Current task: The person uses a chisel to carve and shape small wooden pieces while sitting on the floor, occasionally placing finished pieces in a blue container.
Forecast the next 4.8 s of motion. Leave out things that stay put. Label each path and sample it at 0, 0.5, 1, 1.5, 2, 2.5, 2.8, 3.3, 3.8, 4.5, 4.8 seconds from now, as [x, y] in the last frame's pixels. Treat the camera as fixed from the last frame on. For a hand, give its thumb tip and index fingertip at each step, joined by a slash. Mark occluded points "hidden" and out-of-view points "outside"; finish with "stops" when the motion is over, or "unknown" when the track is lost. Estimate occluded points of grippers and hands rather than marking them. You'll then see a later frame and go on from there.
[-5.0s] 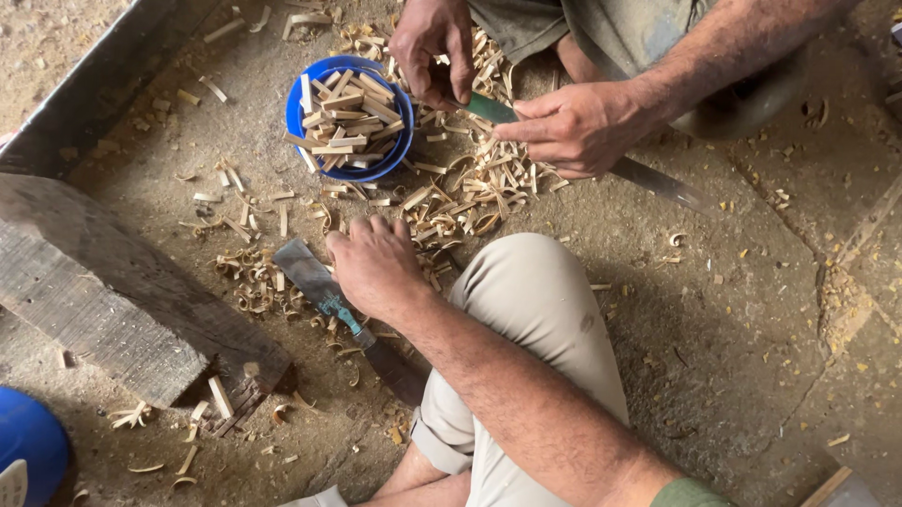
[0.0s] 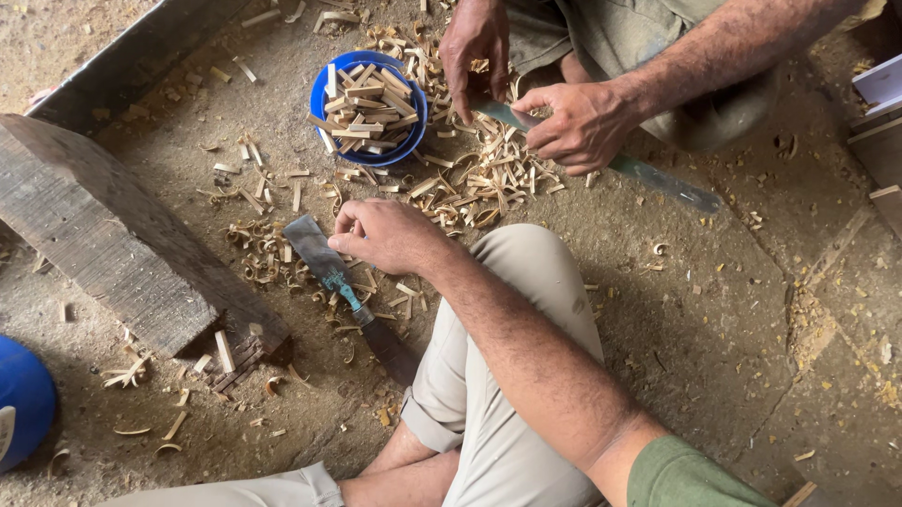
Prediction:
long flat steel blade: [599, 156] [599, 156] [599, 156] [599, 156] [599, 271] [591, 361] [587, 362] [602, 368] [605, 366] [586, 391] [583, 389]
right hand: [333, 244]/[347, 236] [517, 117]/[510, 118] [570, 182]/[619, 146] [611, 207]/[642, 184] [635, 323]/[648, 297] [643, 385]/[641, 363] [637, 385]/[632, 357] [640, 379]/[637, 362] [633, 376]/[635, 360] [513, 438]/[505, 408] [513, 432]/[505, 402]

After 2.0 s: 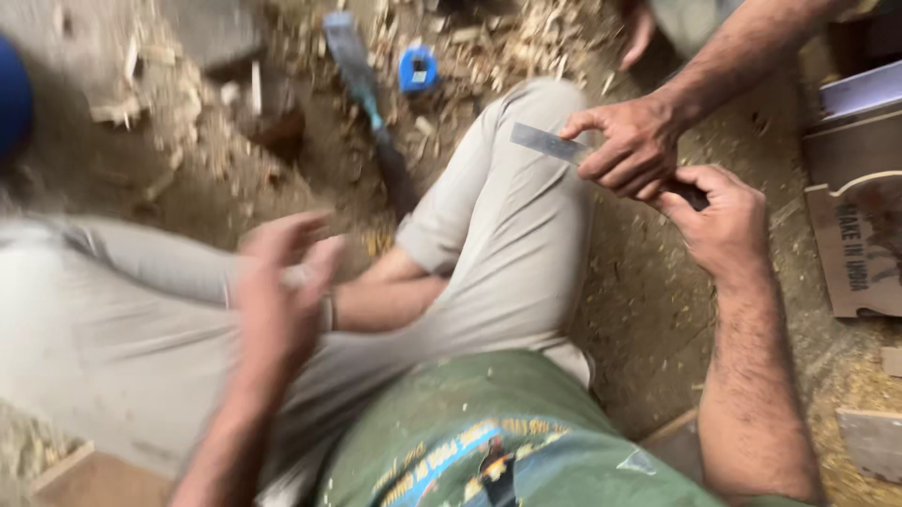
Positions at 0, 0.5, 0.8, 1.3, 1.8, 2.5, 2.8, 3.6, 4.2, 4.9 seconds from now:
long flat steel blade: [620, 168] [598, 236] [592, 240] [604, 247] [611, 242] [601, 246] stops
left hand: [330, 250]/[314, 223] [490, 223]/[493, 212] [491, 250]/[487, 235] [495, 263]/[492, 250] [499, 263]/[497, 273] [493, 265]/[491, 269] [486, 261]/[487, 267] [491, 258]/[493, 266] stops
right hand: [655, 194]/[672, 173] [641, 257]/[645, 237] [632, 262]/[635, 236] [634, 259]/[638, 240] [631, 254]/[638, 237] [523, 276]/[525, 245] [522, 274]/[523, 243] [522, 277]/[523, 242] [522, 278]/[520, 245] [521, 276]/[517, 246]

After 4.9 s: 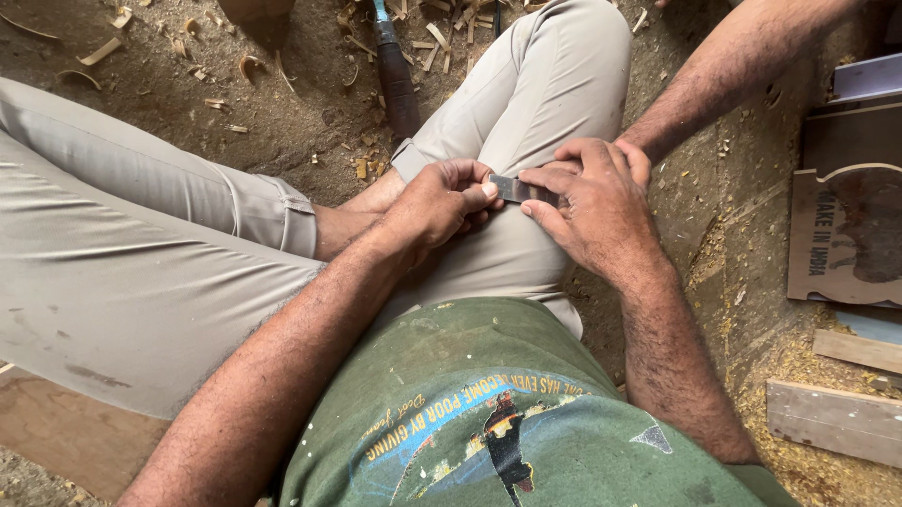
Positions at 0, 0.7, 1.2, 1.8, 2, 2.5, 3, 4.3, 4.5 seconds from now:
long flat steel blade: [599, 204] [591, 219] [612, 202] [690, 23] stops
left hand: [497, 191]/[497, 198] [496, 182]/[500, 192] [512, 169]/[513, 181] [424, 156]/[413, 147] [432, 166]/[420, 161] [436, 173]/[424, 168] [438, 175]/[423, 173] [441, 170]/[425, 168] [442, 168]/[429, 166]
right hand: [525, 212]/[527, 177] [528, 212]/[527, 176] [548, 191]/[548, 159] [517, 214]/[529, 212] [515, 203]/[524, 204] [518, 194]/[522, 201] [518, 193]/[525, 199] stops

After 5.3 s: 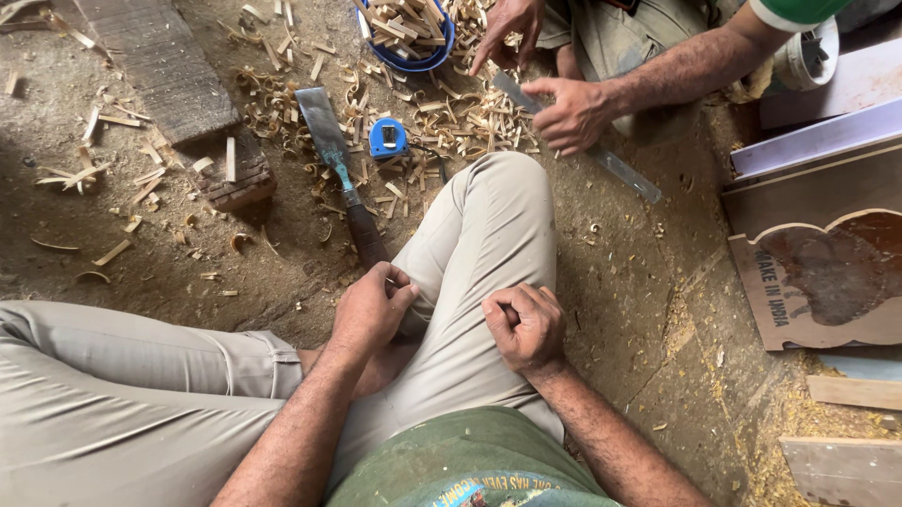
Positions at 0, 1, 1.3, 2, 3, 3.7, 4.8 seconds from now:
small thin wooden strip: [231, 159] [231, 159] [231, 159] [221, 141] [209, 160] [207, 148] hidden
left hand: [415, 291]/[403, 287] [410, 286]/[397, 278] [333, 208]/[321, 211] [219, 153]/[204, 163] [222, 171]/[231, 165] [226, 166]/[221, 164] [195, 153]/[189, 152]
right hand: [487, 301]/[495, 306] [492, 298]/[493, 303] [478, 293]/[486, 297] [479, 287]/[488, 293] [474, 280]/[483, 282] [475, 278]/[486, 281] [477, 284]/[482, 287]

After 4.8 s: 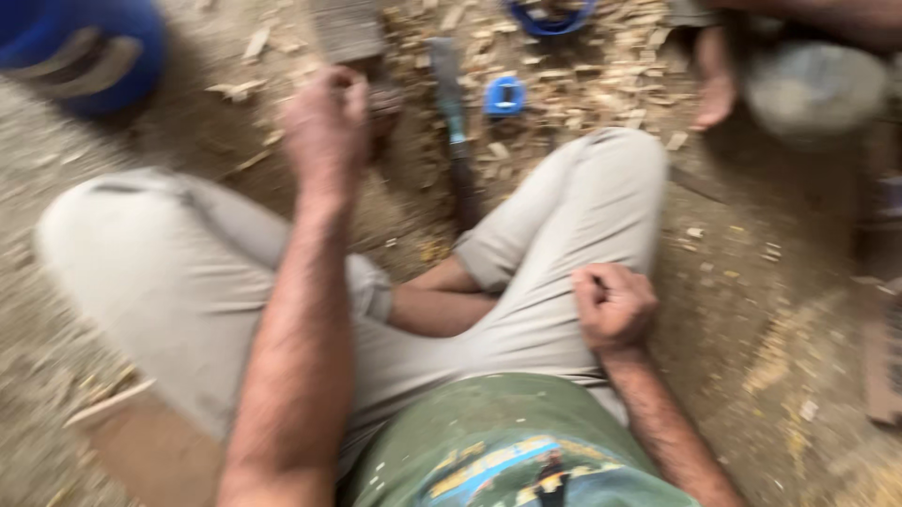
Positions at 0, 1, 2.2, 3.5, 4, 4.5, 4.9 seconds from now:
wide chisel with teal neck and dark handle: [457, 135] [457, 136] [482, 175] [423, 212] [418, 196] [405, 183] [438, 215]
left hand: [356, 86]/[351, 84] [367, 82]/[355, 88] [365, 83]/[356, 87] [406, 120]/[333, 111] [404, 96]/[311, 86] [373, 59]/[303, 33] [304, 68]/[250, 51]
right hand: [579, 273]/[582, 278] [443, 195]/[478, 139] [484, 233]/[484, 200] [450, 264]/[447, 220] [442, 246]/[437, 203] [427, 224]/[424, 182] [465, 260]/[459, 217]

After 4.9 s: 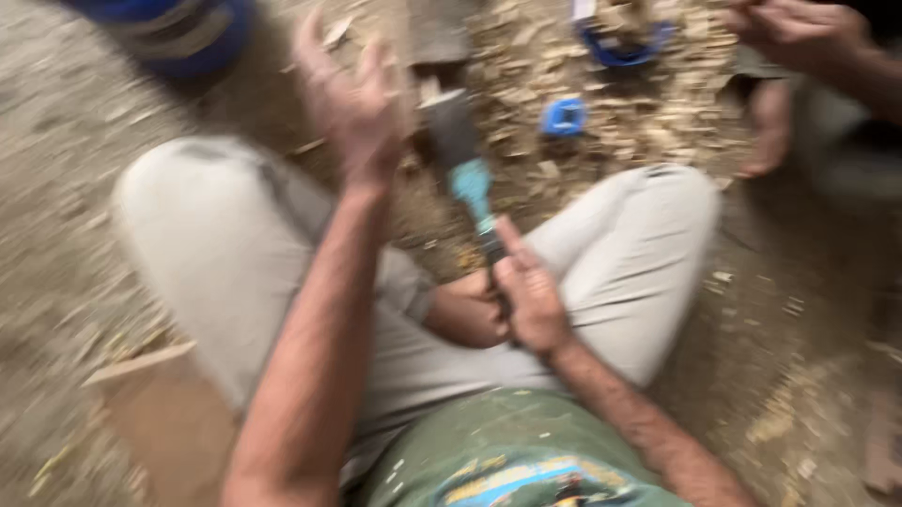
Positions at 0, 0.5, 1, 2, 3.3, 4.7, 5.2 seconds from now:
wide chisel with teal neck and dark handle: [481, 211] [470, 197] [463, 196] [465, 194] [476, 192] stops
left hand: [375, 42]/[323, 16] [421, 112]/[412, 115] [428, 109]/[430, 131] [431, 104]/[428, 136] [443, 104]/[439, 124] [451, 104]/[448, 133] [450, 104]/[445, 133]
right hand: [501, 261]/[499, 217] [487, 260]/[488, 213] [479, 257]/[480, 207] [480, 251]/[481, 204] [491, 251]/[493, 205] stops

